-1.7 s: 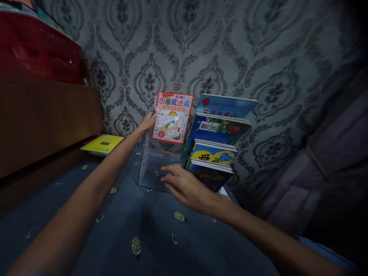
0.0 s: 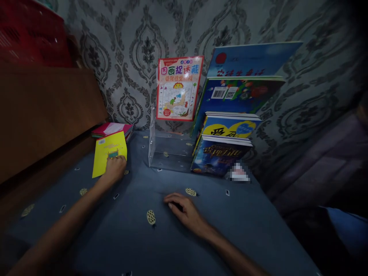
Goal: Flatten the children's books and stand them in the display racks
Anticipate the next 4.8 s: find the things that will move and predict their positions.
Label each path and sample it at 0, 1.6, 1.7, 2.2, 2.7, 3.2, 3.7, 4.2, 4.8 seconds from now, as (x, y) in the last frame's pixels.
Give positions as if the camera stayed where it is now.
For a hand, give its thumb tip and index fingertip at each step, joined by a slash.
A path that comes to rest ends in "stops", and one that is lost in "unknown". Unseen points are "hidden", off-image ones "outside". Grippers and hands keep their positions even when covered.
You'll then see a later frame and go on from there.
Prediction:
yellow workbook: (110, 153) hidden (154, 228) (204, 238) (207, 233) stops
right hand: (168, 203)/(161, 204) (169, 220)/(165, 211) (171, 222)/(168, 213) (192, 212)/(190, 208) (192, 206)/(188, 194) (196, 207)/(191, 194) (188, 212)/(180, 196) (182, 210)/(182, 188) (204, 209)/(205, 191)

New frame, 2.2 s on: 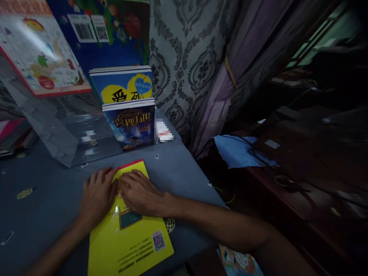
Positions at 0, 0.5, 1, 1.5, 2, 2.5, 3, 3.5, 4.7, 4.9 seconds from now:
yellow workbook: (129, 213) (132, 206) (137, 202) (132, 206) (132, 204) (133, 203) (130, 203) (134, 200) (139, 203) (137, 203)
left hand: (113, 180)/(117, 171) (117, 176)/(123, 166) (115, 178)/(121, 166) (104, 179)/(111, 173) (102, 183)/(109, 167) (101, 179)/(108, 167) (94, 177)/(102, 163) (126, 171)/(137, 159) (145, 174)/(153, 167) (158, 204)/(160, 186)
right hand: (121, 193)/(120, 190) (121, 187)/(117, 177) (124, 186)/(121, 174) (120, 194)/(110, 182) (112, 197)/(112, 174) (134, 183)/(137, 164) (139, 171)/(137, 161) (149, 150)/(143, 151) (148, 151)/(146, 159) (148, 157)/(144, 160)

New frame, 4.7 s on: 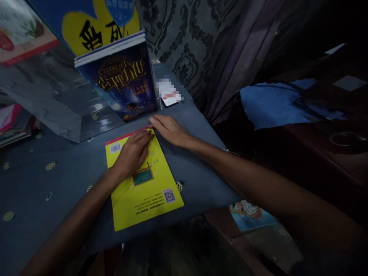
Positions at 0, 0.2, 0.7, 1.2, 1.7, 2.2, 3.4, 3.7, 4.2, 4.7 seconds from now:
yellow workbook: (141, 173) (141, 173) (141, 171) (131, 164) (131, 167) (130, 168) (127, 168) (113, 175) (101, 178) (105, 175)
left hand: (149, 144)/(157, 137) (164, 172)/(166, 155) (171, 209)/(169, 172) (153, 203)/(159, 166) (152, 218)/(165, 199) (142, 224)/(156, 212) (104, 218)/(107, 209) (92, 195)/(94, 189) (139, 163)/(135, 156) (137, 159)/(136, 158)
right hand: (148, 119)/(149, 129) (149, 126)/(147, 130) (150, 129)/(145, 128) (150, 131)/(145, 127) (150, 138)/(145, 129) (147, 145)/(143, 137) (166, 235)/(150, 203) outside/(104, 248) (120, 207)/(127, 214) (143, 134)/(136, 137)

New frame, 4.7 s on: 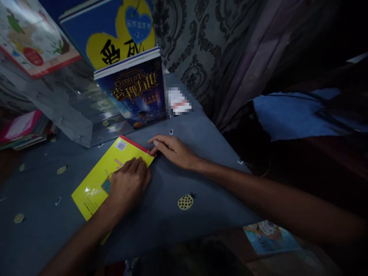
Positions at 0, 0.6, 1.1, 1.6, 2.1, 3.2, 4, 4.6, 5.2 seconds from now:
yellow workbook: (113, 182) (112, 183) (111, 183) (111, 183) (111, 186) (123, 172) (119, 174) stops
left hand: (145, 167)/(144, 165) (144, 165)/(144, 166) (142, 165)/(144, 166) (147, 168)/(146, 167) (128, 169)/(132, 163) (107, 176)/(104, 179) (146, 206)/(145, 199) (142, 207)/(146, 199) (141, 204)/(145, 198)
right hand: (153, 141)/(145, 145) (152, 141)/(144, 144) (152, 141)/(144, 144) (152, 154)/(151, 158) (152, 169)/(150, 168) (135, 150)/(130, 139) (135, 171)/(134, 172) (145, 185)/(137, 186) (146, 184)/(137, 186)

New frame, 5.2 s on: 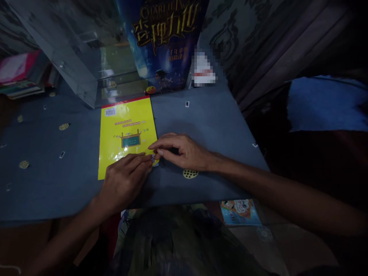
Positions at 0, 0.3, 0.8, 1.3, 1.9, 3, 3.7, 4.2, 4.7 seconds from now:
yellow workbook: (129, 136) (128, 137) (129, 137) (128, 137) (126, 138) (130, 139) (131, 140) (130, 152) (133, 179)
left hand: (151, 167)/(154, 163) (149, 166)/(156, 164) (149, 165)/(154, 163) (151, 173)/(155, 169) (143, 179)/(154, 170) (111, 141)/(113, 128) (110, 122)/(110, 111) (111, 133)/(113, 119) (111, 155)/(114, 138)
right hand: (158, 150)/(148, 151) (157, 150)/(148, 152) (157, 151)/(148, 153) (164, 167)/(153, 169) (167, 177)/(153, 175) (146, 127)/(142, 116) (146, 138)/(143, 122) (159, 193)/(146, 161) (170, 199)/(151, 191)

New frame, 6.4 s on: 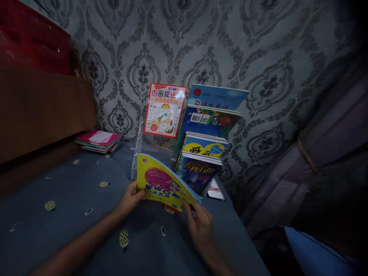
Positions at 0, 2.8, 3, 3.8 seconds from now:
yellow workbook: (166, 186) (163, 93) (164, 97) (164, 100)
left hand: (153, 190)/(153, 186) (146, 107)/(147, 101) (147, 109)/(148, 105) (149, 111)/(151, 107)

